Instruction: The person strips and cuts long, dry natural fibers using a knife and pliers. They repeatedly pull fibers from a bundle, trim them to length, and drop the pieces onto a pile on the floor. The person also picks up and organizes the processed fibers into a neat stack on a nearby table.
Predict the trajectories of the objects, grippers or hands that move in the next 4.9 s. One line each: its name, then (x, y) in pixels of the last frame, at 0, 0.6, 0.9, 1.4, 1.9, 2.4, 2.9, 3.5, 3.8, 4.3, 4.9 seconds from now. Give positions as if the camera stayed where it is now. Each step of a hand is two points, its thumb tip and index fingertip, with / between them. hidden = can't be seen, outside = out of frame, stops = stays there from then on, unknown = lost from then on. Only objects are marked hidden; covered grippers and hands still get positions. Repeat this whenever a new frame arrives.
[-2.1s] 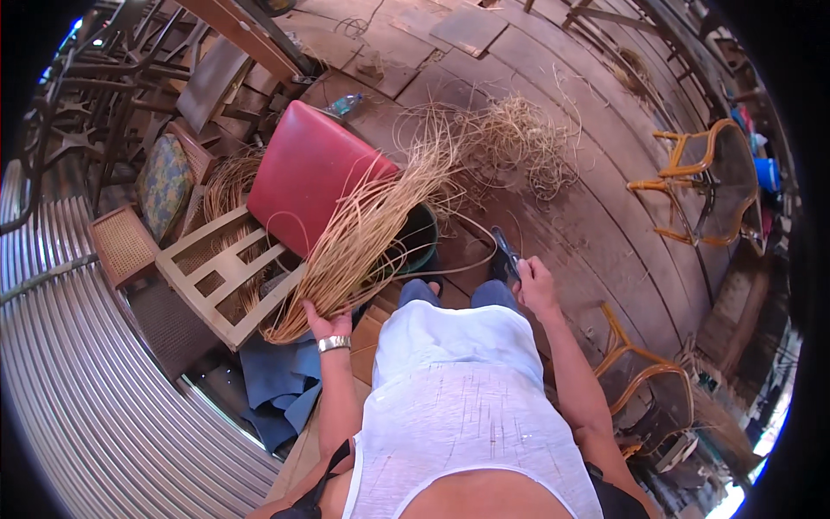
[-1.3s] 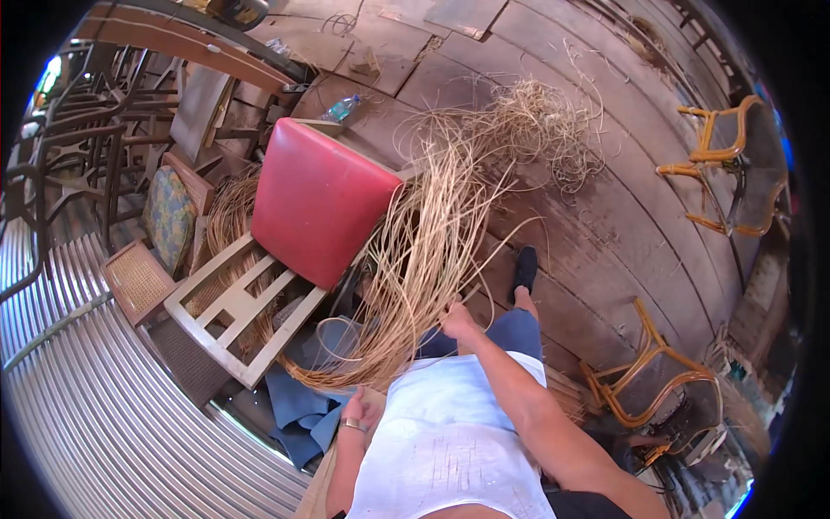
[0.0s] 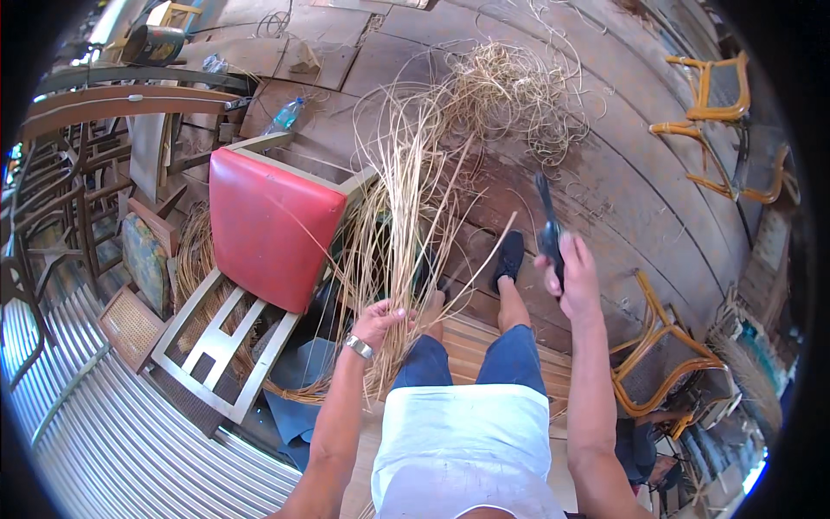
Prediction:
bundle of long rattan fibers: (396, 247) (402, 259) (406, 260) (417, 266) (418, 267) (410, 267) (401, 272) (354, 238) (344, 269) (376, 349) (362, 283)
black metal shaving tool: (550, 234) (442, 235) (449, 236) (490, 244) (465, 261) (454, 255) (464, 231) (752, 222) hidden (648, 334) (714, 362)
single rattan strand: (482, 266) (451, 311) (451, 310) (465, 302) (454, 312) (452, 310) (456, 301) (542, 246) (665, 312) (575, 325) (635, 312)
left hand: (402, 312)/(404, 306) (417, 329)/(421, 325) (428, 337)/(431, 330) (435, 341)/(439, 345) (432, 336)/(436, 339) (429, 334)/(433, 338) (426, 331)/(432, 337) (374, 288)/(361, 277) (304, 256)/(272, 259) (574, 376)/(603, 327) (359, 288)/(347, 290)
right hand: (565, 234)/(550, 243) (454, 229)/(449, 243) (463, 231)/(454, 243) (502, 243)/(491, 251) (482, 259)/(468, 267) (471, 255)/(461, 265) (480, 228)/(465, 234) (753, 240)/(739, 246) unknown

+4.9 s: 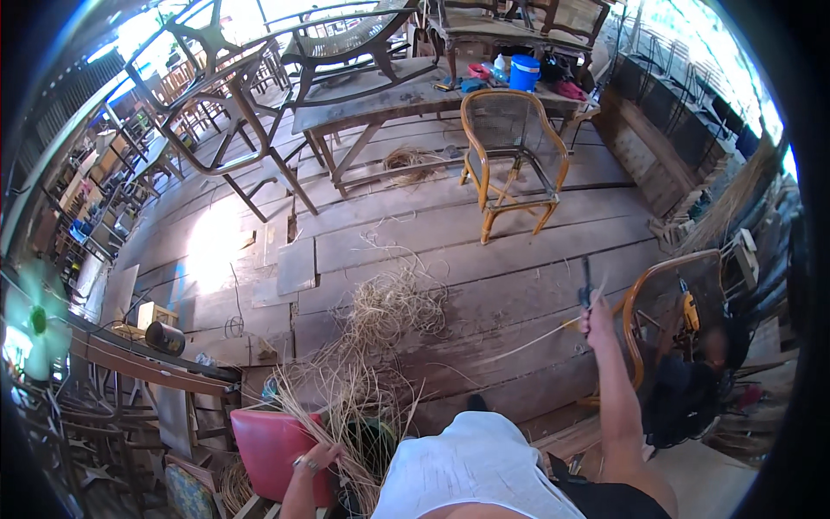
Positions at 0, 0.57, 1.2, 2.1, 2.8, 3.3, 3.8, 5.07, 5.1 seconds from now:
bundle of long rattan fibers: (344, 448) (389, 401) stops
black metal shaving tool: (586, 293) (543, 379) (419, 384) (429, 295) (492, 251) (497, 245) (530, 270) (470, 335) (474, 333)
single rattan strand: (525, 346) hidden hidden (371, 332) (427, 366) (412, 362) (428, 372) (466, 356) (464, 353)
left hand: (340, 448)/(338, 456) (282, 143)/(285, 146) (430, 397)/(426, 395) (326, 335)/(325, 338) (335, 473)/(338, 475) (297, 464)/(294, 474) (277, 459)/(276, 461) (467, 380)/(470, 376) (469, 382)/(473, 383)
right hand: (595, 290)/(589, 298) (546, 373)/(547, 378) (421, 379)/(431, 374) (439, 297)/(444, 306) (499, 246)/(503, 252) (500, 234)/(509, 242) (536, 262)/(538, 270) (484, 333)/(491, 336) (485, 331)/(492, 335)

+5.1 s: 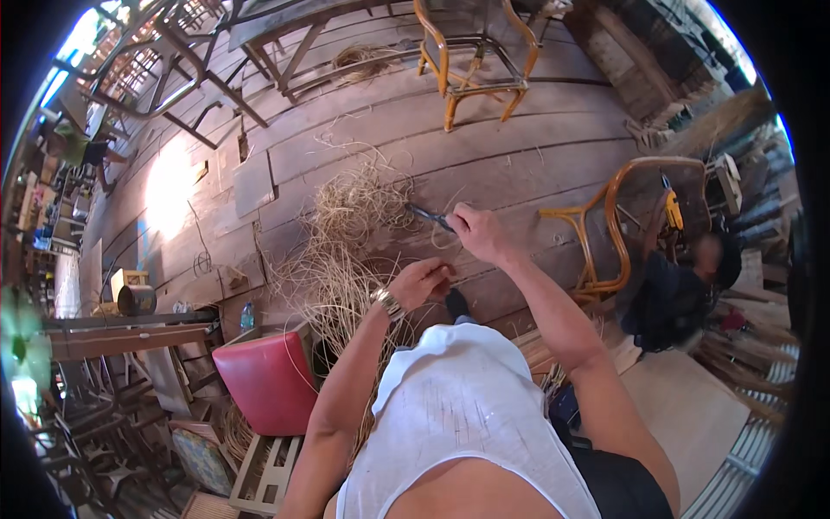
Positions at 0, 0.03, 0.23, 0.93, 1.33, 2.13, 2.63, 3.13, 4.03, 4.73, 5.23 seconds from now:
black metal shaving tool: (441, 219) (445, 217) (484, 227) (422, 269) (411, 284) (412, 287) (407, 286) (474, 187) (474, 189) (411, 264) (468, 201)
single rattan strand: (438, 244) (436, 240) (433, 228) (425, 238) (420, 240) (416, 244) (419, 241) (440, 268) (449, 254) (445, 239) (429, 271)
left hand: (443, 271)/(445, 267) (445, 273)/(450, 274) (383, 277)/(392, 277) (427, 290)/(432, 287) (418, 302)/(422, 302) (417, 300)/(414, 300) (419, 292)/(416, 304) (350, 428)/(348, 434) (364, 416)/(366, 421) (420, 277)/(420, 293) (304, 399)/(300, 403)
right hand: (456, 216)/(465, 220) (457, 214)/(466, 219) (494, 221)/(502, 224) (436, 264)/(441, 267) (423, 279)/(430, 289) (421, 288)/(429, 296) (421, 281)/(431, 289) (481, 180)/(490, 192) (481, 186)/(490, 197) (426, 259)/(436, 264) (475, 193)/(485, 205)

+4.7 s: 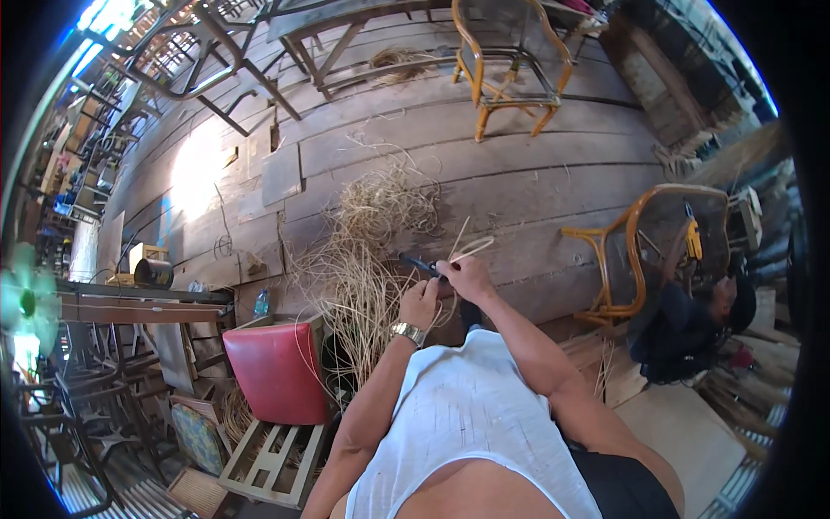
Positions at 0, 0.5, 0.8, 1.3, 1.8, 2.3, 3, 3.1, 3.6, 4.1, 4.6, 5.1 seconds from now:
black metal shaving tool: (428, 269) (490, 212) (399, 299) (531, 242) (443, 303) (469, 295) (435, 249) (435, 233) (527, 274) (558, 296) (490, 252) (479, 290)
single rattan strand: (464, 247) (446, 277) (388, 271) (480, 294) (487, 262) (511, 293) (477, 263) (478, 242) (477, 266) (504, 240) (514, 227) (470, 248)
left hand: (436, 282)/(434, 298) (308, 389)/(304, 394) (420, 314)/(418, 318) (238, 435)/(228, 437) (450, 285)/(453, 271) (453, 307)/(456, 285) (441, 285)/(435, 286) (432, 252)/(438, 262) (340, 248)/(348, 250) (197, 32)/(192, 36) (504, 223)/(506, 203) (461, 283)/(459, 288)
right hand: (443, 264)/(453, 271) (498, 204)/(506, 217) (410, 291)/(420, 291) (536, 235)/(543, 245) (465, 304)/(464, 298) (472, 314)/(479, 313) (444, 255)/(448, 261) (444, 236)/(449, 241) (536, 276)/(535, 280) (560, 297)/(563, 301) (504, 257)/(508, 255) (477, 293)/(481, 285)

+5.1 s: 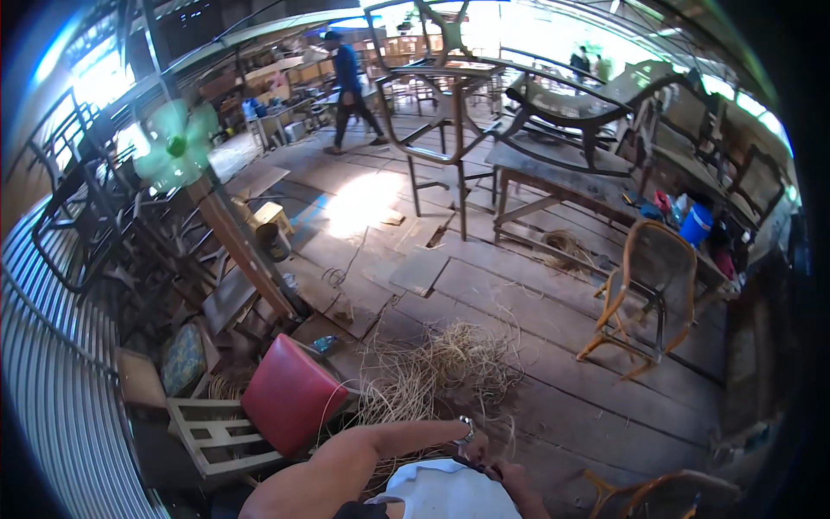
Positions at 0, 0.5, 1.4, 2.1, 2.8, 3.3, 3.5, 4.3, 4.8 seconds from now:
black metal shaving tool: (490, 471) (554, 460) (511, 425) (486, 435) (484, 435) (603, 423) (614, 417) (580, 455) (550, 424)
single rattan strand: (508, 439) (525, 436) (531, 416) (512, 419) (505, 429) (577, 410) (505, 438) (494, 450) (470, 427)
left hand: (482, 457)/(477, 460) (505, 425)/(496, 442) (499, 432)/(495, 435) (479, 447)/(465, 451) (458, 456)/(454, 448) (352, 471)/(343, 480) (277, 464)/(266, 464) (351, 400)/(347, 396) (287, 409)/(286, 415)
right hand: (487, 472)/(494, 469) (557, 466)/(550, 472) (520, 430)/(517, 434) (495, 433)/(493, 446) (491, 433)/(493, 445) (611, 420)/(605, 431) (621, 414)/(617, 425) (588, 454)/(589, 462) (559, 421)/(561, 432)

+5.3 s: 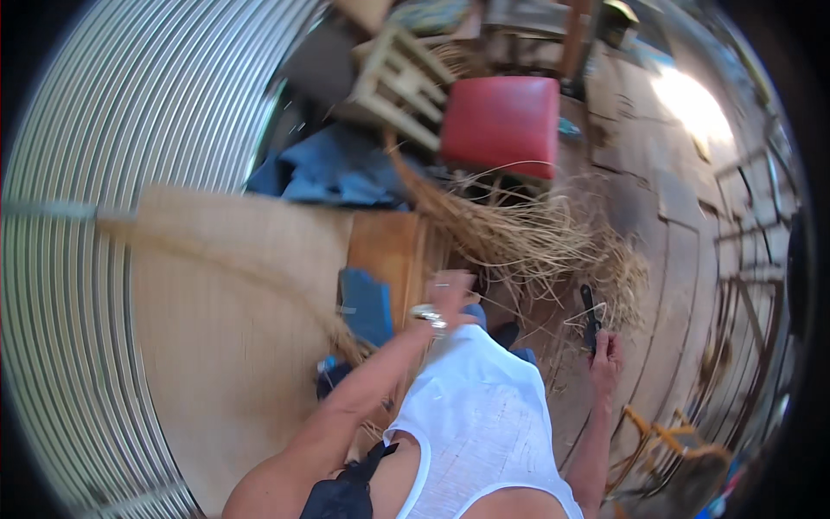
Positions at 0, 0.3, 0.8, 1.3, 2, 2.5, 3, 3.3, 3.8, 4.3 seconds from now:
black metal shaving tool: (591, 327) (581, 292) (559, 275) (551, 308) (478, 329) (448, 363) (536, 393) (550, 407) (511, 425) (547, 399)
single rattan strand: (551, 301) (545, 335) (407, 329) (312, 352) (324, 386) (459, 342) (568, 383) (587, 392) (543, 374) (574, 401)
left hand: (474, 319)/(469, 278) (519, 364)/(521, 355) (307, 388)/(315, 388) (313, 400)/(316, 403) (343, 405)/(339, 413) (447, 306)/(454, 323) (575, 357)/(575, 363) (577, 396)/(569, 401) (575, 262)/(573, 264) (537, 394)/(555, 391)
right hand: (603, 331)/(598, 344) (592, 287)/(591, 295) (566, 266)/(572, 276) (552, 295)/(565, 306) (481, 322)/(490, 332) (463, 371)/(472, 368) (540, 403)/(537, 404) (550, 419)/(541, 412) (510, 435)/(505, 434) (548, 403)/(542, 400)

